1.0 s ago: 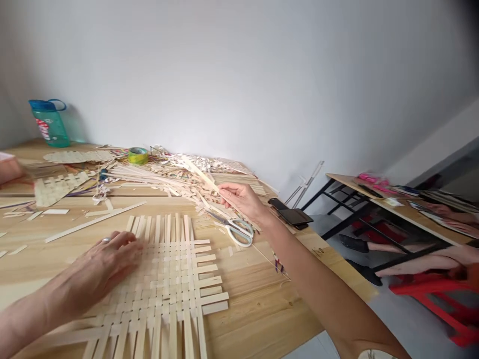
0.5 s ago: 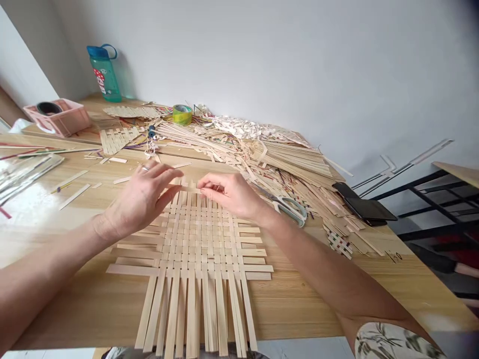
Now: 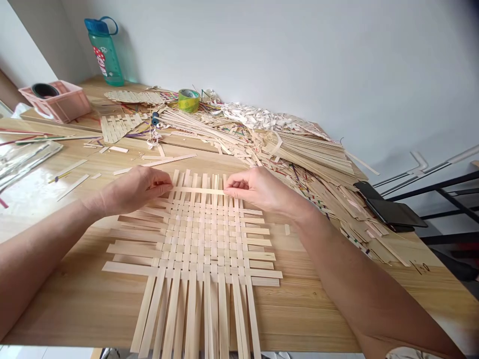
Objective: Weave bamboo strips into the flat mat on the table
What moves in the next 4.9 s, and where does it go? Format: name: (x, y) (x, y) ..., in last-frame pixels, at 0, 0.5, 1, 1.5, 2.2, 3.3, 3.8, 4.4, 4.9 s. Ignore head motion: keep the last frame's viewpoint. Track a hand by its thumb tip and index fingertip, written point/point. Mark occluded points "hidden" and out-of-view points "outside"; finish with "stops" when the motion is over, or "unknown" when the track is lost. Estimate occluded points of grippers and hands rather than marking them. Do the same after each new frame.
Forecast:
woven bamboo mat: (202, 244) (202, 244) (202, 244) (202, 244) (197, 218) (200, 262) (200, 262) (200, 262) (199, 271)
thin flat bamboo strip: (197, 190) (195, 196) (199, 198) (195, 183) hidden (183, 188) (186, 180) (140, 190) (159, 199)
right hand: (226, 192)/(230, 200) (223, 199)/(244, 202) (229, 201)/(236, 205) (224, 182)/(225, 188) (216, 193)/(218, 182) (223, 189)/(228, 195) (219, 179)/(210, 178) (214, 193)/(215, 184) (214, 198)/(212, 186)

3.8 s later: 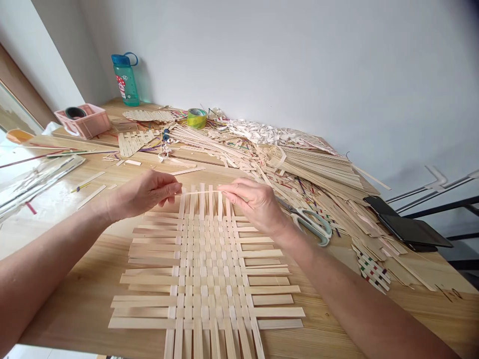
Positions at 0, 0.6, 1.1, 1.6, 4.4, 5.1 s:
woven bamboo mat: (208, 271) (208, 271) (205, 282) (204, 276) hidden hidden
thin flat bamboo strip: (195, 191) (152, 200) (169, 209) (171, 192) (170, 198) (176, 204)
left hand: (181, 188)/(172, 201) (146, 196)/(137, 201) (182, 210)/(170, 217) (182, 196)/(170, 202) (163, 198)/(158, 205) (172, 205)/(174, 206)
right hand: (226, 191)/(217, 190) (221, 204)/(222, 196) (221, 209)/(219, 198) (236, 208)/(219, 201) unknown

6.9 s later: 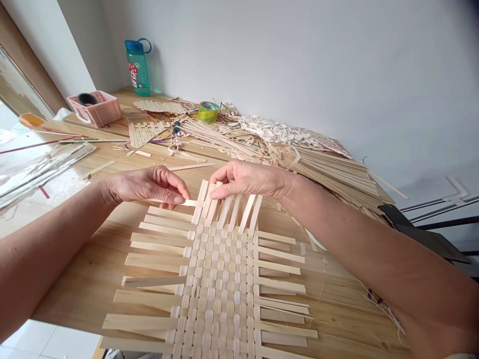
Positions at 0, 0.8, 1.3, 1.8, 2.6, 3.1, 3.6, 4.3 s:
woven bamboo mat: (219, 289) (215, 290) (216, 294) (215, 291) (216, 289) (216, 272) (220, 283) hidden
thin flat bamboo strip: (187, 202) (184, 204) (186, 203) (192, 209) (192, 209) (188, 207) (196, 207) (193, 206)
left hand: (183, 204)/(187, 205) (182, 204)/(184, 207) (180, 205)/(183, 205) (189, 208)/(189, 212) (188, 211)/(187, 213) (184, 207)/(180, 215) (186, 205)/(185, 212) (192, 209)/(187, 208)
right hand: (209, 199)/(214, 202) (210, 201)/(205, 203) (207, 201)/(206, 206) (203, 199)/(209, 208) (209, 203)/(214, 190) (214, 201)/(212, 200) (216, 203)/(216, 203) unknown

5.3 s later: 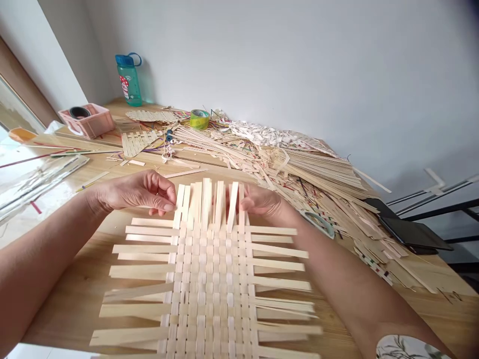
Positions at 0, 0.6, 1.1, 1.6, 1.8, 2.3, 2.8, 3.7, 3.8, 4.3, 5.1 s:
woven bamboo mat: (210, 289) (202, 277) (201, 276) (199, 280) (201, 282) (201, 281) (196, 279) (195, 275) (196, 275) stops
thin flat bamboo strip: (174, 207) (171, 201) (170, 200) (157, 202) (148, 204) (152, 207) (153, 209) (154, 208) (155, 208) (158, 210) (160, 211)
left hand: (174, 209)/(168, 210) (171, 202)/(163, 203) (172, 203)/(165, 203) (171, 207)/(172, 205) (169, 208)/(169, 206) (173, 210)/(178, 207) (182, 208)/(179, 210) (181, 207)/(180, 206) (181, 207)/(179, 206) (185, 211)/(183, 209) (187, 211)/(183, 210)
right hand: (240, 209)/(220, 204) (218, 214)/(211, 210) (216, 215)/(208, 207) unknown

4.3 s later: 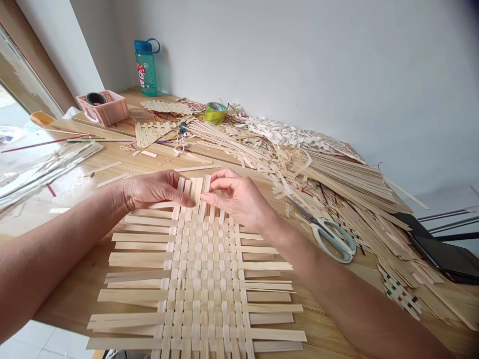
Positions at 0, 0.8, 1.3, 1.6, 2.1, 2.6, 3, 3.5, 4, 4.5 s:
left hand: (196, 207)/(193, 206) (198, 208)/(193, 207) (192, 206)/(191, 205) (192, 206)/(186, 207) (195, 206)/(187, 207) (197, 199)/(188, 208) (197, 200)/(184, 207) (195, 203)/(180, 208) (190, 194)/(177, 201) (192, 192)/(175, 199)
right hand: (199, 197)/(205, 199) (203, 195)/(208, 198) (209, 204)/(207, 205) (211, 204)/(208, 205) (209, 206)/(204, 210) (209, 207)/(208, 213) (208, 208)/(207, 215) (214, 210)/(218, 215) (232, 188)/(225, 171) (229, 214)/(210, 209)

